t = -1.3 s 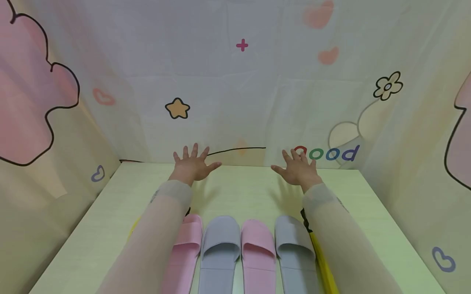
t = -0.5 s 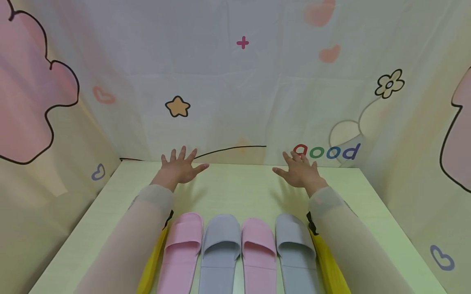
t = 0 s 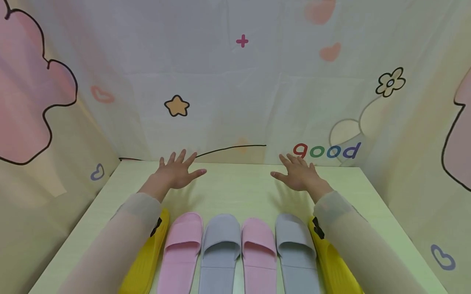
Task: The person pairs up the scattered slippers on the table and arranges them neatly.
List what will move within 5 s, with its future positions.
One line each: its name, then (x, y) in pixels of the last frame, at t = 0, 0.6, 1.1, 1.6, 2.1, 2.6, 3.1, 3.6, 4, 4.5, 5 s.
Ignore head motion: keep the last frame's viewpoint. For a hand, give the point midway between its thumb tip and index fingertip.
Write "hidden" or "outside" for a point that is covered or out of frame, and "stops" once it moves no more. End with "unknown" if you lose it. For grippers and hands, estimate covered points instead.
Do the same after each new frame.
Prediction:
pink slipper: (180, 256) (180, 256) (180, 256) (180, 256) (180, 256) (182, 254) (182, 254) (183, 249) (184, 246) (185, 244) (186, 239)
pink slipper: (259, 257) (259, 257) (259, 257) (259, 257) (259, 257) (259, 256) (259, 256) (258, 253) (258, 251) (258, 248) (257, 243)
right hand: (276, 163) (269, 176) (262, 197) (255, 230) (251, 257) (248, 258) (248, 255) (250, 253) (250, 256) (251, 253) (251, 246)

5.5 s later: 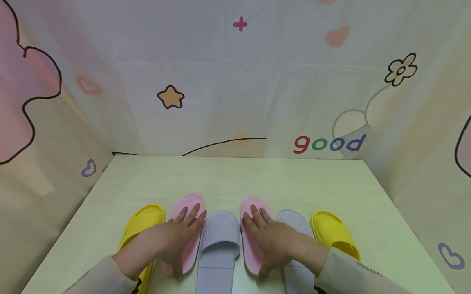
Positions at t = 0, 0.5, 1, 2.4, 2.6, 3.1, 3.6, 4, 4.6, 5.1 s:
pink slipper: (184, 234) (186, 228) (188, 221) (192, 205) (193, 204) (195, 202) (195, 202) (196, 200) (196, 198) (197, 195)
pink slipper: (256, 235) (255, 231) (255, 225) (252, 209) (251, 208) (250, 207) (250, 207) (250, 205) (249, 201) (248, 198)
left hand: (200, 237) (201, 230) (203, 224) (207, 207) (207, 206) (209, 206) (209, 204) (210, 203) (211, 200) (211, 198)
right hand: (251, 240) (251, 235) (250, 229) (246, 211) (246, 210) unknown

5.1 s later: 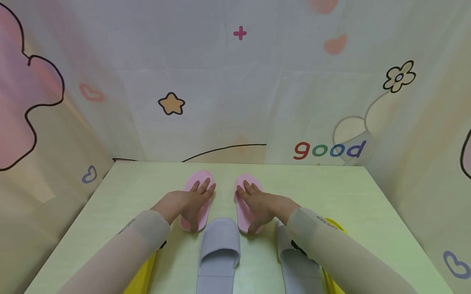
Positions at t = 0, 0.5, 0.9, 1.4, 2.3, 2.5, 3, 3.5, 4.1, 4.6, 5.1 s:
pink slipper: (197, 201) (198, 199) (198, 198) (199, 197) (201, 194) (201, 194) (202, 193) (203, 191) stops
pink slipper: (249, 204) (248, 201) (247, 199) (246, 197) hidden hidden (239, 192) (237, 191) hidden hidden hidden

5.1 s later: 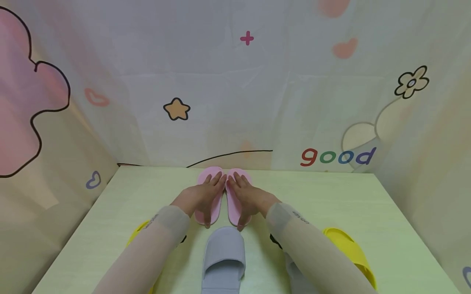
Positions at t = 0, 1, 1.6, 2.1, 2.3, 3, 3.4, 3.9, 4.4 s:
left hand: (223, 197) (222, 198) (222, 197) (227, 196) (231, 200) (239, 218) (243, 233) (245, 257) (241, 272)

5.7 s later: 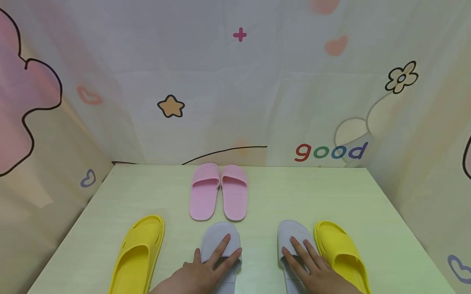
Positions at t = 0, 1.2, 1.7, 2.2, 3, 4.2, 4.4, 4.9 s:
gray slipper: (220, 265) (225, 265) (231, 265) (237, 264) (246, 264) (256, 262) stops
left hand: (237, 269) (242, 270) (247, 269) (253, 269) (260, 268) (268, 266) (269, 267) (271, 270)

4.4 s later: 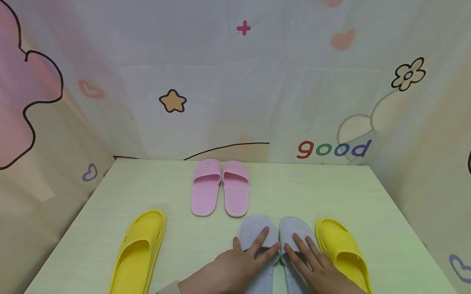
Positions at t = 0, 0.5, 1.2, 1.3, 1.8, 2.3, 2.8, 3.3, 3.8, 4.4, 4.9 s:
gray slipper: (258, 259) (258, 258) (260, 257) (260, 256) (261, 252) (264, 248) (265, 245) (267, 242) (268, 239) (269, 233) (269, 227)
gray slipper: (301, 260) (301, 260) (301, 259) (301, 259) (302, 253) (303, 249) (305, 246) (306, 243) (306, 239) (306, 233) (306, 228)
left hand: (269, 264) (272, 267) (275, 265) (274, 265) (272, 260) (274, 259) (276, 257) (277, 252) (280, 246) (281, 240) (281, 233)
right hand: (285, 264) (284, 267) (283, 266) (285, 266) (287, 263) (290, 260) (292, 258) (293, 255) (295, 248) unknown

